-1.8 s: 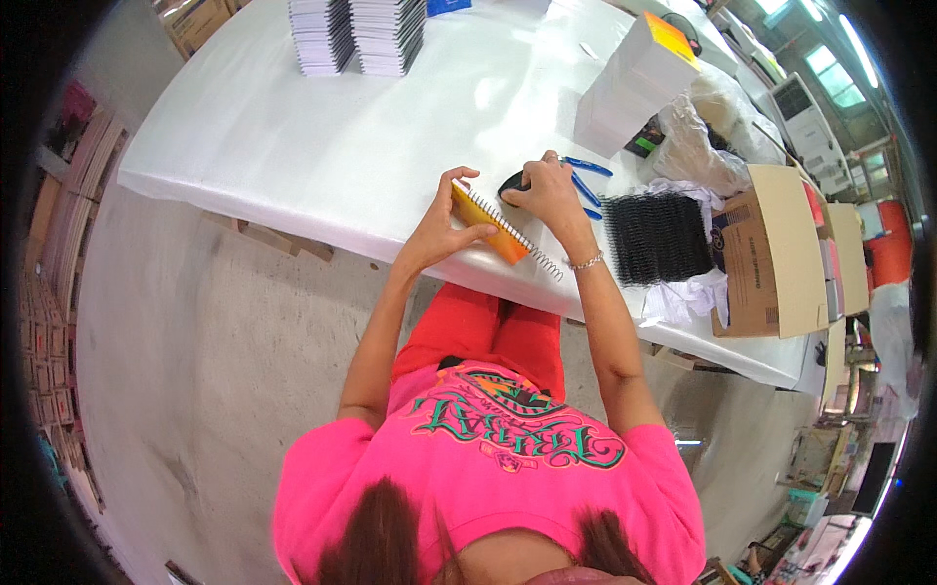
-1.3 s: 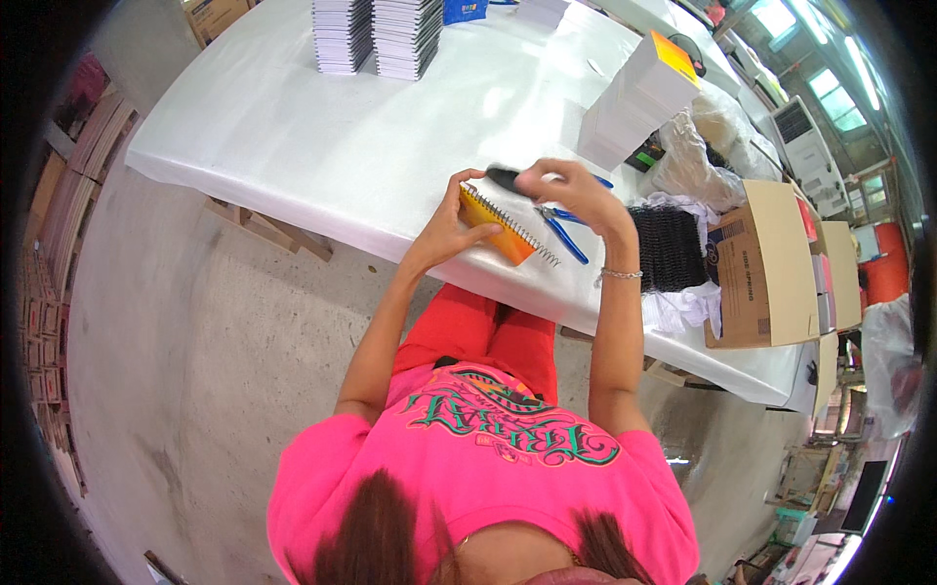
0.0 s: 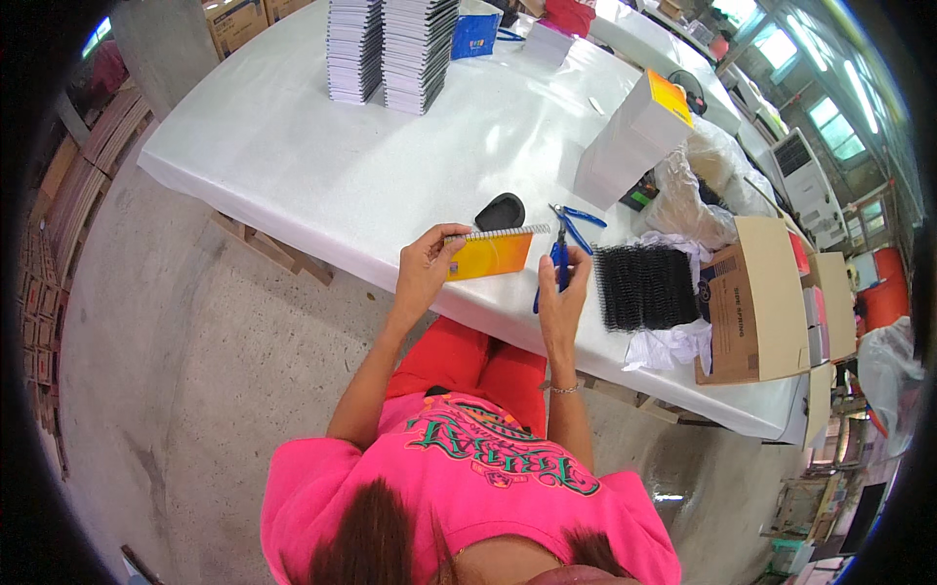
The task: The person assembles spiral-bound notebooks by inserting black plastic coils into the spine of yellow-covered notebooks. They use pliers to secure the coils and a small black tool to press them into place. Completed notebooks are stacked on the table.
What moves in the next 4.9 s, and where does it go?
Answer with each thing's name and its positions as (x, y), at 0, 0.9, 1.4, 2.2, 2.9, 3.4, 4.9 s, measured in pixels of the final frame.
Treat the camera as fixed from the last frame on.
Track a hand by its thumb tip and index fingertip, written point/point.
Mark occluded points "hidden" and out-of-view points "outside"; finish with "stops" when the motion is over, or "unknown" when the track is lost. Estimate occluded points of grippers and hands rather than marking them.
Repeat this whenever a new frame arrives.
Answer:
yellow-orange notebook: (490, 254) (490, 257) (506, 255) (503, 256) (430, 196) (389, 182) (385, 188)
blue-handled pliers: (558, 260) (520, 268) (474, 277) (471, 286) (568, 259) (569, 271) (569, 271)
black spiral coil: (498, 233) (505, 240) (508, 242) (507, 242) (420, 169) (374, 159) (368, 174)
left hand: (461, 242)/(467, 232) (473, 250)/(473, 239) (469, 252)/(473, 241) (463, 260)/(471, 244) (395, 200)/(388, 182) (384, 166)/(371, 143) (468, 236)/(470, 213)
right hand: (544, 261)/(563, 250) (504, 277)/(526, 252) (472, 295)/(487, 261) (463, 299)/(480, 271) (562, 264)/(575, 248) (612, 245)/(625, 233) (691, 101)/(694, 111)

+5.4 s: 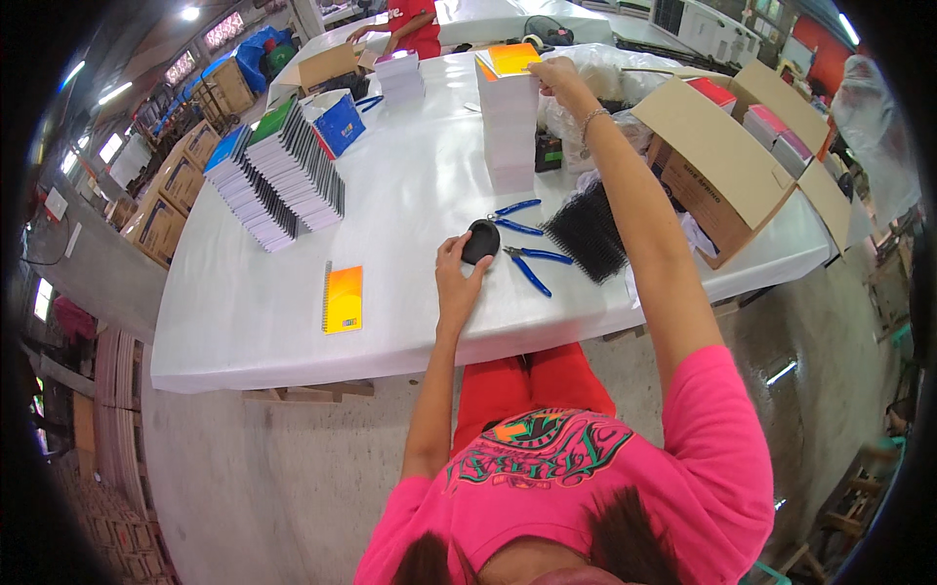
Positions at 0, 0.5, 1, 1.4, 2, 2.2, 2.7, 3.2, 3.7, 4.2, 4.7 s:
yellow-orange notebook: (511, 60) (464, 192) (468, 288) (476, 289) (469, 285) (468, 286) (470, 283) (471, 285) (468, 277) (450, 290) (443, 297)
small black pressing tool: (480, 243) (476, 245) (476, 245) (476, 245) (476, 245) (476, 245) (476, 245) (476, 245) (476, 245) (474, 246) (484, 279)
black spiral coil: hidden hidden hidden hidden (638, 226) (576, 257) (511, 269) (503, 268) (503, 258) (510, 279) (512, 298)
left hand: (489, 258)/(467, 235) (456, 209)/(440, 187) (445, 288)/(453, 276) (502, 295)/(467, 277) (498, 279)/(469, 269) (496, 279)/(470, 270) (499, 282)/(475, 271) (490, 275)/(473, 268) (465, 271)/(445, 256) (446, 288)/(423, 276) (460, 299)/(422, 277)
right hand: (526, 63)/(532, 71) (496, 219)/(493, 211) (628, 223)/(639, 215) (637, 217)/(642, 212) (637, 198)/(633, 194) (581, 217)/(571, 211) (511, 273)/(512, 261) (506, 265)/(507, 262) (497, 260)/(501, 256) (485, 258)/(483, 234) (503, 268)/(500, 278)

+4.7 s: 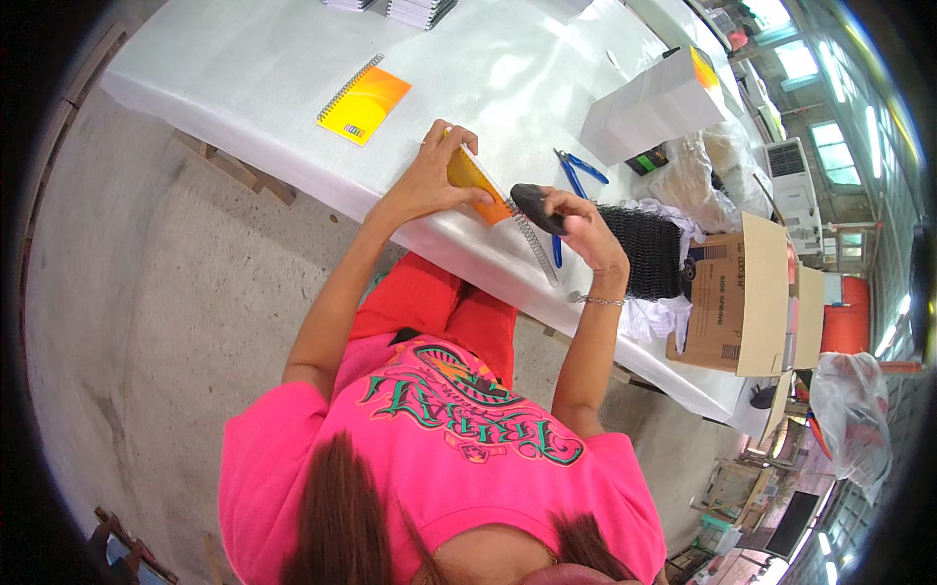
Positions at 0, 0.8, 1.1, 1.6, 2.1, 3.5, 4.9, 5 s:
yellow-orange notebook: (477, 184) (492, 199) (495, 195) (498, 195) (499, 198) (506, 197) stops
small black pressing tool: (537, 208) (541, 202) (560, 195) (547, 189) (533, 184) (516, 149) stops
blue-handled pliers: (556, 249) (556, 249) (556, 249) (556, 249) (556, 249) (560, 219) (494, 227) (486, 226)
black spiral coil: (533, 241) (543, 244) (535, 235) (532, 222) (520, 210) (517, 187) stops
left hand: (486, 199)/(471, 147) (499, 211)/(489, 158) (502, 212)/(491, 141) (507, 214)/(494, 136) (506, 210)/(499, 139) (485, 183)/(482, 172) (474, 190)/(476, 174) (472, 190)/(474, 175)
right hand: (563, 215)/(545, 217) (541, 218)/(548, 217) (549, 207)/(563, 209) (539, 206)/(546, 211) (534, 190)/(549, 197) (545, 236)/(581, 214) (465, 254)/(507, 214) (459, 256)/(498, 214)

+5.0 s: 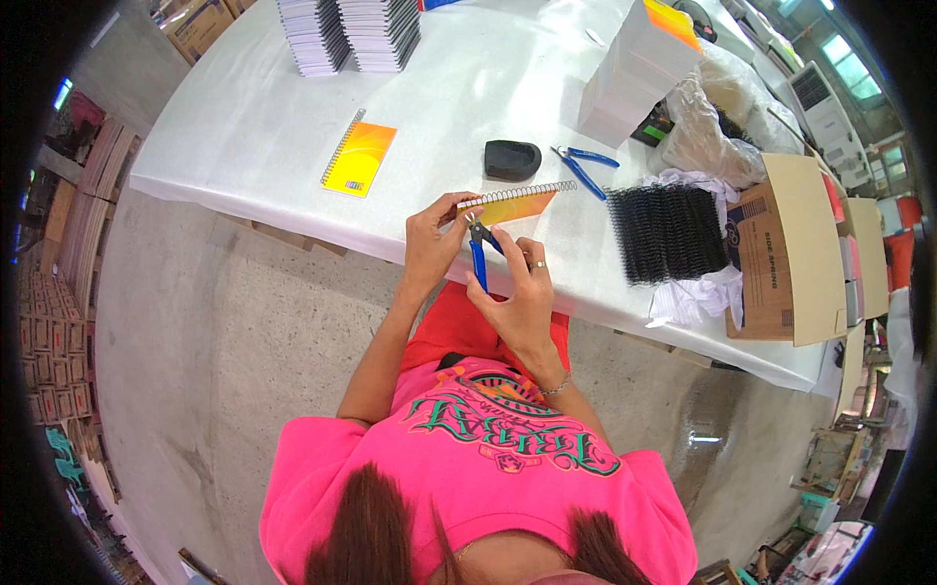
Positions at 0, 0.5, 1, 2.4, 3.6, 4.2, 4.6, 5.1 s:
yellow-orange notebook: (511, 208) (514, 208) (494, 207) (364, 155) (382, 153) (365, 157) stops
yellow-orange notebook: hidden hidden hidden (669, 19) (680, 24) (527, 230) (530, 232) (518, 227)
blue-handled pliers: (482, 246) (477, 245) (516, 250) (578, 220) (590, 229) stops
black spiral coil: (518, 192) (519, 192) (504, 189) (383, 168) stops
left hand: (475, 211)/(474, 197) (471, 217)/(473, 202) (451, 211)/(456, 191) (340, 196)/(354, 162) (405, 167)/(409, 114) (511, 223)/(528, 214) (500, 222)/(523, 215) (531, 240)/(525, 215)
right hand: (474, 278)/(500, 229) (474, 276)/(495, 228) (510, 267)/(514, 238) (571, 229)/(586, 205) (684, 32)/(690, 47) (539, 240)/(532, 223) (675, 250)/(691, 243) (672, 254)/(689, 251)

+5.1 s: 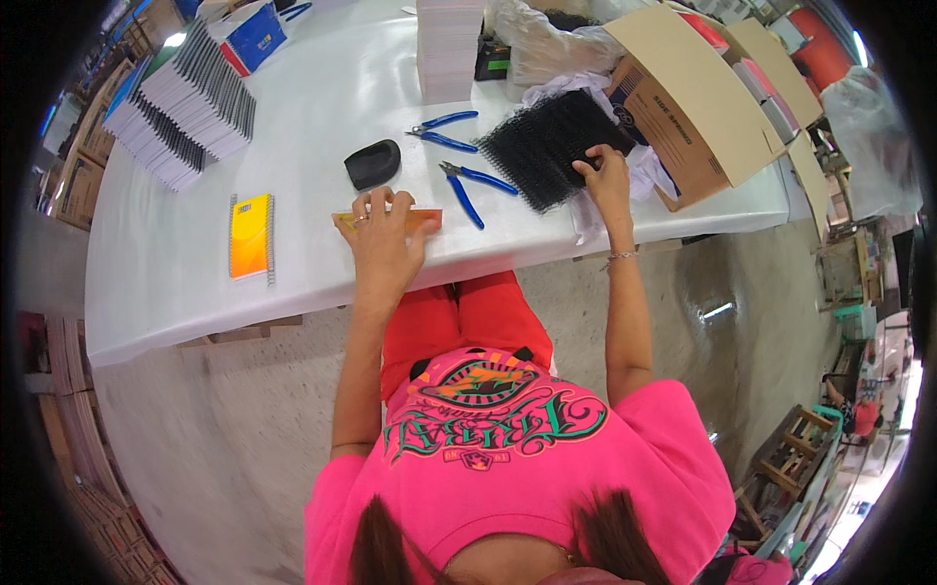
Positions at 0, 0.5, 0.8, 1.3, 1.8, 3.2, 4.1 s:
yellow-orange notebook: (403, 222) (407, 220) (407, 220) (407, 218) (406, 219) (361, 230) (367, 231)
small black pressing tool: (372, 164) (372, 164) (372, 164) (372, 164) (372, 164) (374, 165) (431, 196)
black spiral coil: hidden (606, 170) (605, 147) (476, 193) (466, 199) (446, 215) (448, 243)
left hand: (427, 225)/(409, 207) (446, 211)/(413, 207) (444, 210)/(414, 206) (447, 210)/(416, 204) (446, 210)/(415, 202) (357, 230)/(336, 215) (397, 236)/(330, 193)
right hand: (576, 165)/(591, 154) (597, 152)/(607, 147) (598, 137)/(599, 129) (470, 199)/(471, 181) (464, 205)/(462, 191) (400, 177)/(404, 168) (432, 222)/(451, 207)

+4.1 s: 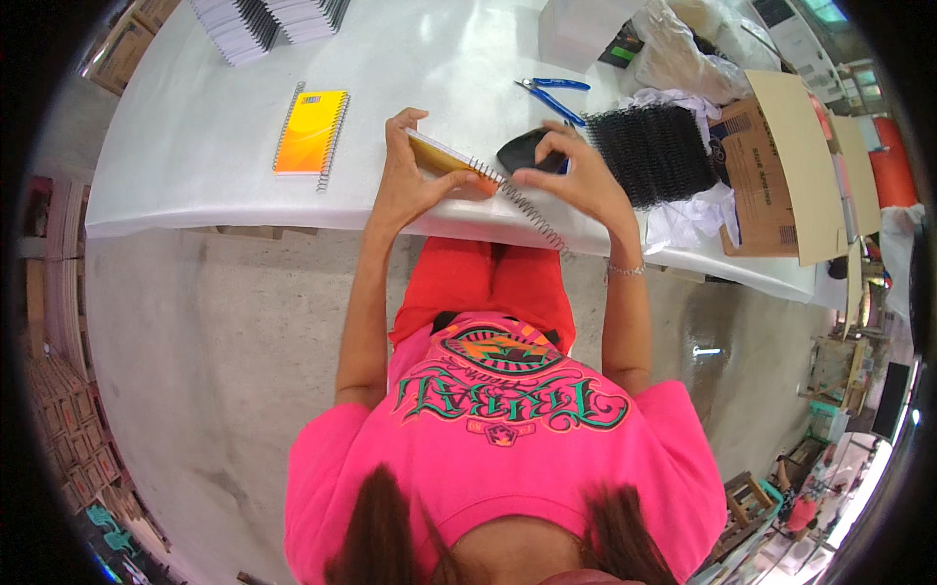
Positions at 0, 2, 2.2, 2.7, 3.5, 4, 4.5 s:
yellow-orange notebook: (451, 165) (472, 173) (475, 175) (474, 153) (481, 159) (488, 156) (492, 155)
small black pressing tool: (529, 154) (504, 136) (484, 149) (509, 121) stops
blue-handled pliers: (584, 172) (584, 172) (584, 172) (584, 172) (539, 197) (455, 208) (450, 211)
black spiral coil: (526, 206) (504, 177) (496, 175) (474, 134) (489, 143) stops
left hand: (475, 180)/(418, 112) (483, 182)/(442, 108) (482, 179)/(441, 108) (472, 151)/(431, 119) (448, 157)/(446, 143) (440, 162)/(443, 147) (436, 169)/(441, 151)
right hand: (521, 180)/(542, 172) (524, 140)/(525, 148) (514, 149)/(512, 154) (528, 127)/(550, 100) (511, 191)/(541, 153) (442, 212)/(457, 178) (443, 209)/(454, 179)

